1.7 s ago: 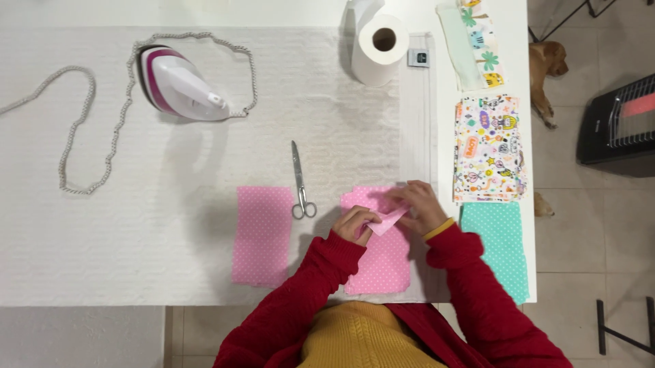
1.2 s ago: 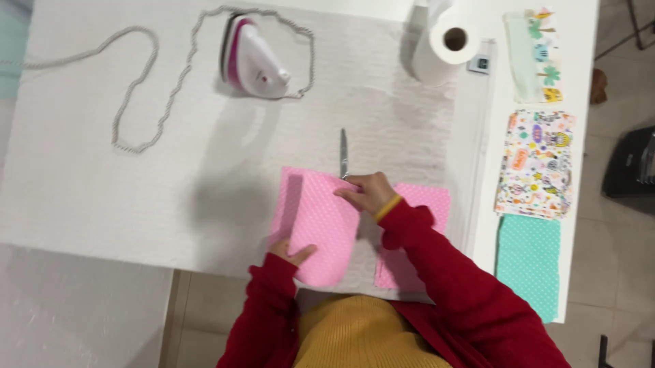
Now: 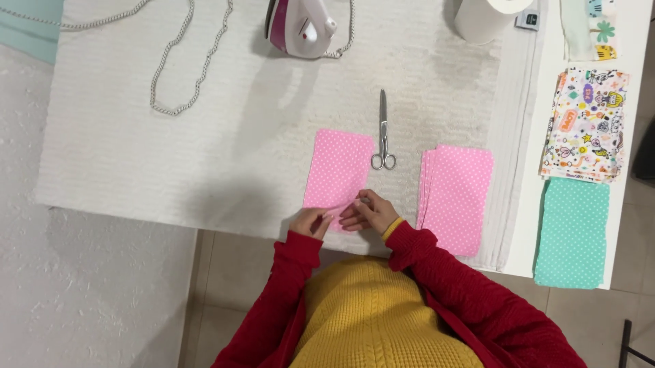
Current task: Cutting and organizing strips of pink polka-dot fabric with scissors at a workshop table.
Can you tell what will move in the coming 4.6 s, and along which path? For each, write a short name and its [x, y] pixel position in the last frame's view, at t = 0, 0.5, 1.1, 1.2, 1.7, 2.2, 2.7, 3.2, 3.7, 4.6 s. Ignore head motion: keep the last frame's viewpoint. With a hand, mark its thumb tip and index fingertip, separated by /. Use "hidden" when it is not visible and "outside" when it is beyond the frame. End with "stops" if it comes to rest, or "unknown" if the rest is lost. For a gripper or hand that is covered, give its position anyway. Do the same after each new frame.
left hand: [332, 218]/[328, 211] [320, 219]/[320, 212] [323, 224]/[319, 214] [323, 224]/[318, 214] [344, 215]/[343, 209] [439, 162]/[441, 138] [443, 145]/[446, 143] [443, 153]/[448, 144] [448, 148]/[451, 135] [445, 156]/[445, 143]
right hand: [358, 201]/[352, 198] [349, 200]/[348, 200] [350, 208]/[353, 198] [352, 208]/[354, 198] [388, 200]/[386, 188] [455, 157]/[464, 141] [467, 157]/[470, 144] [469, 161]/[471, 153] [468, 155]/[471, 153] [476, 176]/[478, 168]

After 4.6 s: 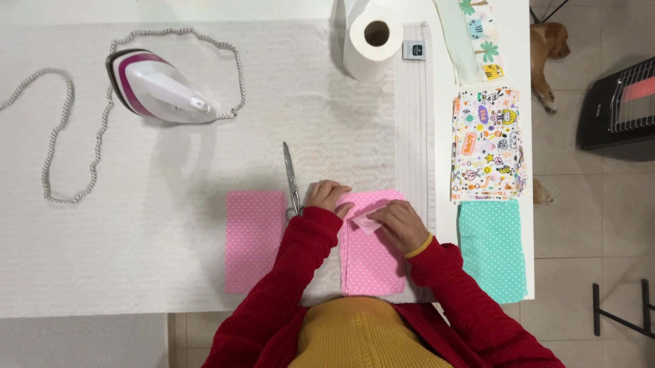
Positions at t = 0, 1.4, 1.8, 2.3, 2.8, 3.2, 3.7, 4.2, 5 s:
thick pink polka-dot fabric stack: [372, 245] [372, 245] [372, 245] [372, 245] [372, 245] [372, 245] [372, 245] [346, 245] [387, 235]
thin pink polka-dot fabric stack: [255, 241] [255, 241] [255, 241] [255, 241] [255, 241] [255, 241] [255, 241] [244, 245] [235, 254]
pink polka-dot fabric piece: [375, 248] [374, 247] [374, 247] [367, 257] [255, 268] [247, 257] [252, 249] [245, 244] [238, 251]
left hand: [349, 205]/[347, 192] [352, 204]/[349, 196] [350, 206]/[346, 201] [351, 246]/[362, 221] [250, 291]/[250, 275] [226, 298]/[226, 283] [228, 284]/[226, 275] [229, 250]/[216, 228] [233, 250]/[206, 230]
right hand: [377, 225]/[376, 219] [365, 212]/[363, 205] [363, 213]/[360, 206] [365, 235]/[362, 228] [222, 235]/[213, 218] [237, 233]/[229, 207] [280, 221]/[285, 200] [352, 246]/[383, 239] [403, 237]/[430, 221]

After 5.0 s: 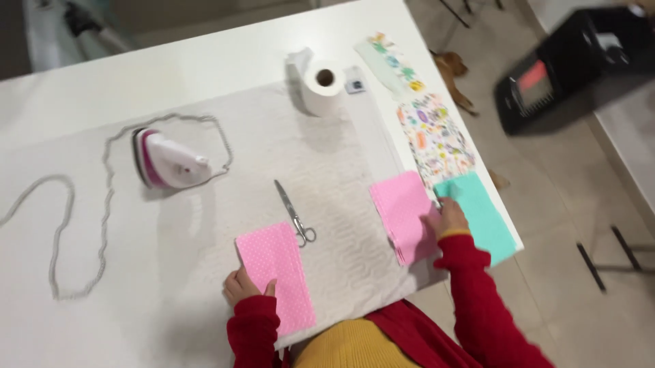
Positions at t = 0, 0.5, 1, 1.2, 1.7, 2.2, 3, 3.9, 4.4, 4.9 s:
metal scissors: [295, 217] [295, 217] [295, 217] [295, 217] [296, 204] [380, 251] [385, 254] [341, 237] [273, 270] [294, 318]
thick pink polka-dot fabric stack: [406, 218] [415, 211] [423, 212] [421, 217] stops
thin pink polka-dot fabric stack: [276, 279] [279, 272] [285, 273] [287, 274] [291, 280] [305, 210] stops
pink polka-dot fabric piece: [276, 279] [280, 272] [285, 273] [287, 274] [292, 280] [304, 202] [294, 204] [269, 284] [247, 307] [243, 316]
left hand: [272, 278]/[243, 265] [273, 283]/[248, 279] [279, 289]/[269, 279] [276, 277]/[267, 268] [277, 278]/[275, 263] [300, 243]/[298, 240] [323, 209]/[322, 207] [223, 279]/[219, 269] [218, 300]/[218, 292] [209, 336]/[215, 331]
right hand: [420, 214]/[437, 193] [436, 224]/[452, 212] [446, 224]/[458, 203] [379, 216]/[385, 208] [301, 206]/[314, 203] [377, 235]/[371, 249] [380, 256]/[376, 259] [325, 244]/[320, 246] [275, 275]/[265, 261] [294, 312]/[279, 306]

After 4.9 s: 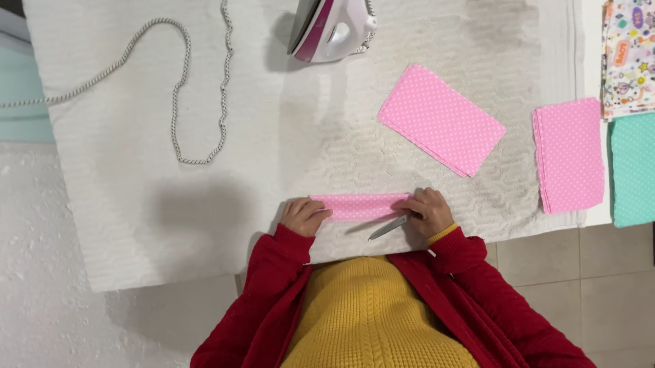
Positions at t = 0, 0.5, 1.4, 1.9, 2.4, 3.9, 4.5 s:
metal scissors: [399, 222] [402, 221] [387, 187] [388, 186] [396, 174] [373, 153] [369, 158]
pink polka-dot fabric piece: [360, 206] [359, 207] [364, 165] [358, 164] stops
left hand: [321, 216]/[329, 214] [324, 217]/[324, 211] [353, 124]/[352, 108] [343, 166]/[364, 148] [343, 173]/[364, 154] [342, 125]/[340, 107] [341, 126]/[341, 109]
right hand: [407, 216]/[396, 206] [400, 217]/[397, 208] [385, 198]/[390, 196] [390, 205]/[399, 203] [390, 184]/[394, 183] [368, 168]/[372, 166] [365, 170]/[369, 163]

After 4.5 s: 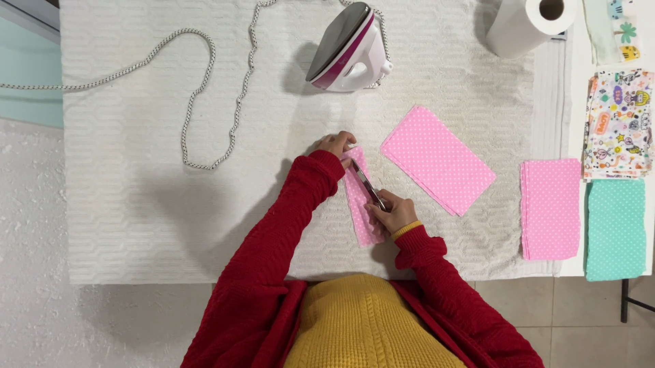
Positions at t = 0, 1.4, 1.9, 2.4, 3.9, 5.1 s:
metal scissors: [372, 193] [386, 225] [386, 237] [419, 215] [431, 255] [396, 269]
pink polka-dot fabric piece: [360, 196] [356, 173] [362, 193] [366, 196] stops
left hand: [348, 159]/[349, 143] [374, 199]/[379, 172] [379, 197]/[374, 167] [386, 201]/[368, 159] [381, 241]/[365, 180] [382, 240]/[365, 178]
right hand: [368, 205]/[371, 197] [378, 229]/[373, 225] [383, 246]/[379, 242] [427, 232]/[420, 227] [434, 271]/[418, 257] [406, 291]/[391, 293]

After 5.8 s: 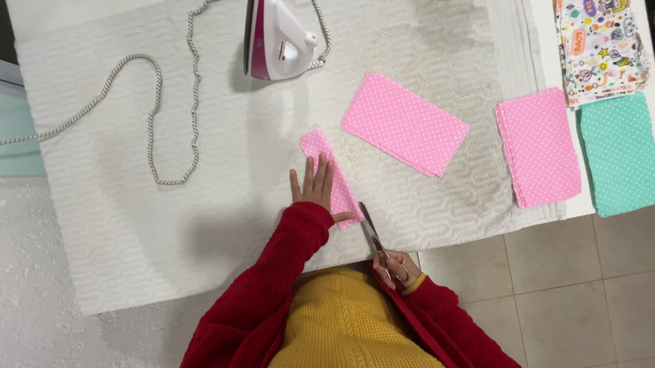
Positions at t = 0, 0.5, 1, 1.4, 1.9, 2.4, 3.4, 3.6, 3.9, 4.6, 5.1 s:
metal scissors: [378, 242] [377, 238] [372, 234] [371, 229] [366, 223] [364, 215] [355, 199] [354, 198] [350, 192] [349, 183] [347, 178]
right hand: [389, 258]/[377, 268] [385, 258]/[379, 266] [381, 249]/[372, 260] [375, 244]/[371, 254] [374, 239]/[368, 249] [369, 230]/[366, 241] [359, 214]/[358, 227] [359, 214]/[358, 225] [357, 203]/[352, 217] [353, 196]/[355, 210] [353, 190]/[354, 206]

